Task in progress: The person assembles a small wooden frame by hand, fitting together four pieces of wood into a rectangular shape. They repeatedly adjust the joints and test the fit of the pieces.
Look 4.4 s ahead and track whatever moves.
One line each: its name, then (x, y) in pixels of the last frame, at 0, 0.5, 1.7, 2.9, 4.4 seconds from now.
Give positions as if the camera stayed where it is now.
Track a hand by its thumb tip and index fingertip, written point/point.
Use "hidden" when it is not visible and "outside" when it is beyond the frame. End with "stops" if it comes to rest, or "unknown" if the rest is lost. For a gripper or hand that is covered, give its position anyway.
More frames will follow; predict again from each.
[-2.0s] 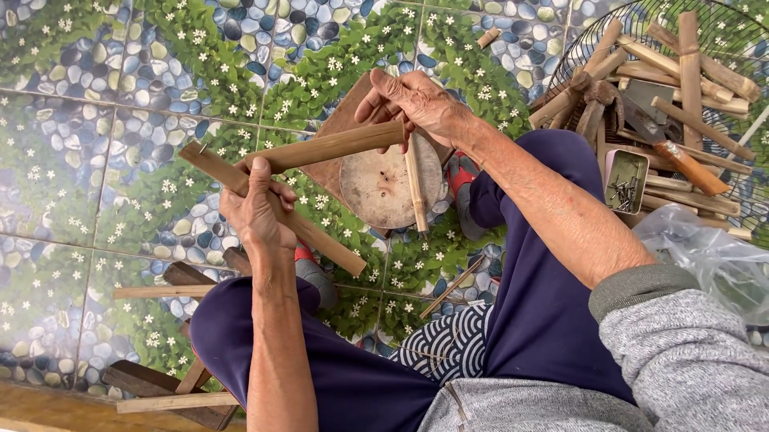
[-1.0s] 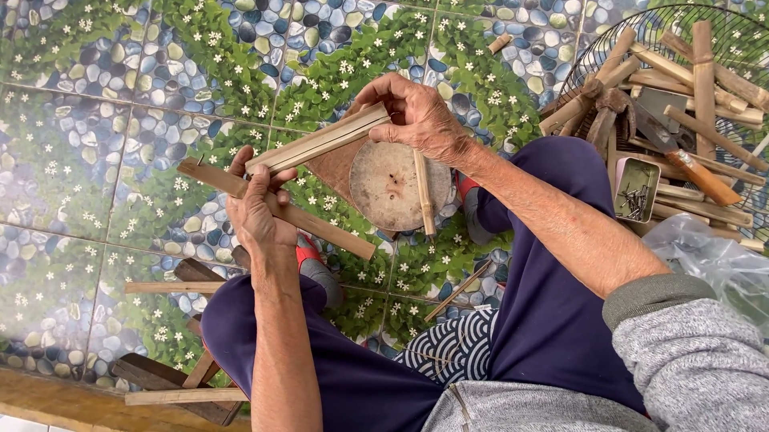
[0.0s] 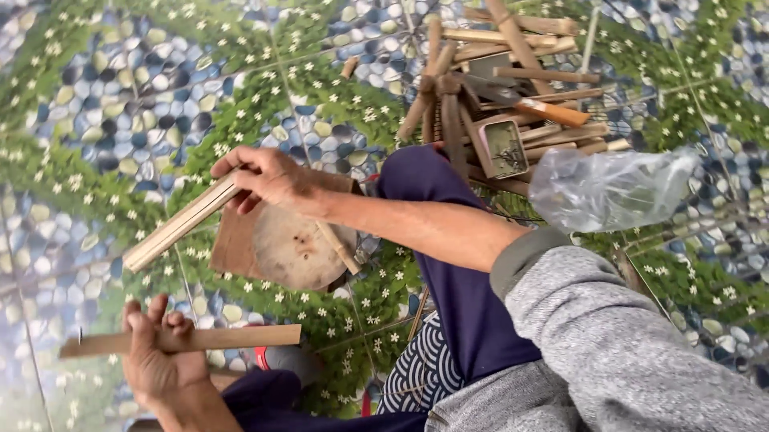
flat bamboo slat with a nail: (180, 341) (215, 308) (205, 295) (200, 296) (199, 283)
flat split bamboo slat: (190, 218) (195, 196) (123, 228) (231, 265) (230, 266)
left hand: (136, 310)/(135, 305) (189, 265)/(177, 259) (197, 253)/(194, 253) (205, 245)/(195, 246) (197, 240)/(189, 247)
right hand: (235, 178)/(216, 171) (239, 203)/(221, 183) (199, 269)/(208, 255) (183, 248)/(175, 232) (194, 236)/(182, 228)

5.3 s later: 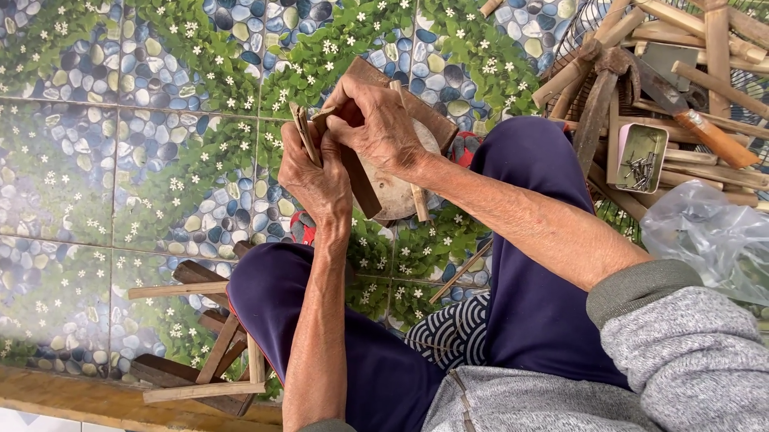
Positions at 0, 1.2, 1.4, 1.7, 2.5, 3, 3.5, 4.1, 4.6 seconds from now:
flat bamboo slat with a nail: (318, 164) (298, 180) (319, 182) (312, 163) (309, 162) (306, 176) (298, 190) (304, 188) (312, 186)
flat split bamboo slat: (354, 172) (321, 119) (372, 149) (370, 155) (363, 146) (349, 140) (318, 136) (350, 149) (344, 132)
left hand: (325, 124)/(315, 143) (293, 120)/(296, 137) (329, 128)/(318, 120) (337, 132)/(325, 122) (324, 129)/(324, 132) (310, 126)/(303, 121) (275, 131)/(277, 129) (294, 132)/(288, 131) (298, 125)/(290, 130)
right hand: (331, 118)/(333, 114) (335, 98)/(327, 79) (334, 114)/(319, 98) (337, 118)/(327, 105) (338, 116)/(341, 117) (317, 121)/(313, 117) (331, 144)/(328, 145) (334, 131)/(331, 141) (337, 124)/(334, 123)

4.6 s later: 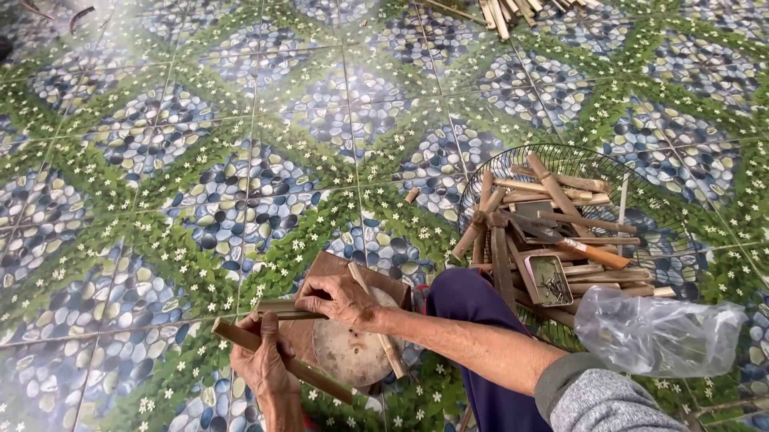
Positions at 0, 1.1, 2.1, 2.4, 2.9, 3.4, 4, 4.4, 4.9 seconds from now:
flat bamboo slat with a nail: (284, 361) (274, 358) (278, 356) (293, 357) (296, 356) (289, 331) (300, 320) stops
flat split bamboo slat: (306, 310) (298, 315) (310, 316) (320, 318) (325, 323) (329, 331) stops
left hand: (269, 313)/(263, 318) (265, 311)/(263, 316) (264, 306)/(269, 300) (280, 305)/(280, 306) (289, 303)/(289, 307) (301, 308)/(298, 308) (309, 306)/(304, 306) stops
right hand: (300, 304)/(297, 304) (290, 303)/(301, 310) (285, 302)/(294, 320) (292, 300)/(298, 317) (288, 283)/(295, 306) (283, 306)/(277, 297) (297, 304)/(290, 295) (304, 301)/(297, 294) (307, 303)/(302, 294)

